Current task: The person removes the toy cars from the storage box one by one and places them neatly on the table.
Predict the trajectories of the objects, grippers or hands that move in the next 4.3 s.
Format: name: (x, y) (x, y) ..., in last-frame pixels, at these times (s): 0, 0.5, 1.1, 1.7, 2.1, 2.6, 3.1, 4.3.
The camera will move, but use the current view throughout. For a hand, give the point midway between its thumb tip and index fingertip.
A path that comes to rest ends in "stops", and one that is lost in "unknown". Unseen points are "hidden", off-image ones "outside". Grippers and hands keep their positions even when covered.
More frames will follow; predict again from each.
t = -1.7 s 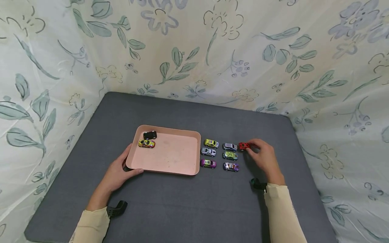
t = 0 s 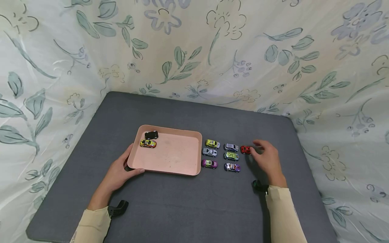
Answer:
right hand: (254, 146) (246, 142) (230, 136) (211, 133) (201, 133) (188, 133) (181, 134) (157, 140)

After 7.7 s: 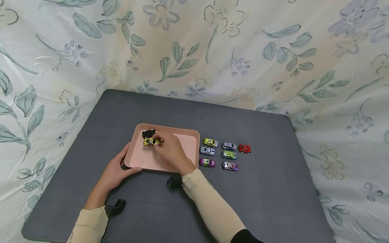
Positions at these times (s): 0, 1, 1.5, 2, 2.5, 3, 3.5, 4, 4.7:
yellow toy car: (152, 142) (165, 145) (175, 146) (182, 146) (188, 145) (194, 145) (203, 145) (214, 145) (231, 148)
right hand: (155, 142) (168, 146) (178, 147) (185, 147) (190, 146) (198, 146) (205, 146) (216, 147) (235, 149)

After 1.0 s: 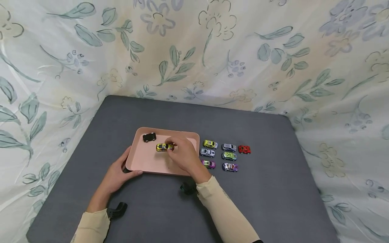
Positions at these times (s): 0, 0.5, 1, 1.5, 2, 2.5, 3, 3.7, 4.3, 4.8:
yellow toy car: (165, 146) (175, 147) (181, 147) (187, 147) (193, 146) (202, 146) (213, 146) (230, 148) (238, 150) (244, 154)
right hand: (167, 147) (178, 148) (184, 148) (190, 148) (197, 147) (204, 147) (215, 147) (234, 149) (241, 150) (248, 154)

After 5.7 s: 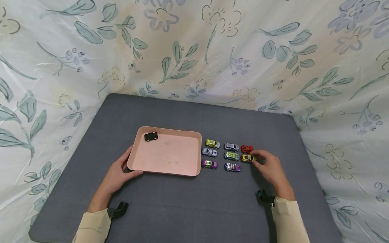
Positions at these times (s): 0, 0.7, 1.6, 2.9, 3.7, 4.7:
white patterned toy car with black underside: (151, 136) (151, 136) (151, 136) (151, 136) (150, 137) (151, 145)
right hand: (254, 158) (255, 158) (237, 147) (167, 127) (151, 136) (151, 144)

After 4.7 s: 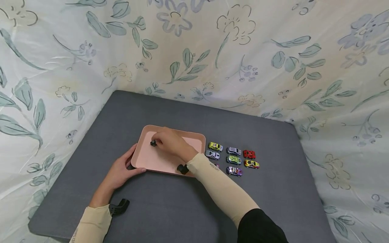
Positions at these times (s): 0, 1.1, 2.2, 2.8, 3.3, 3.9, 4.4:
white patterned toy car with black underside: (155, 143) (157, 148) (160, 152) (181, 148) (216, 156) (251, 167) (253, 173)
right hand: (155, 142) (157, 151) (162, 153) (183, 150) (219, 159) (253, 168) (255, 174)

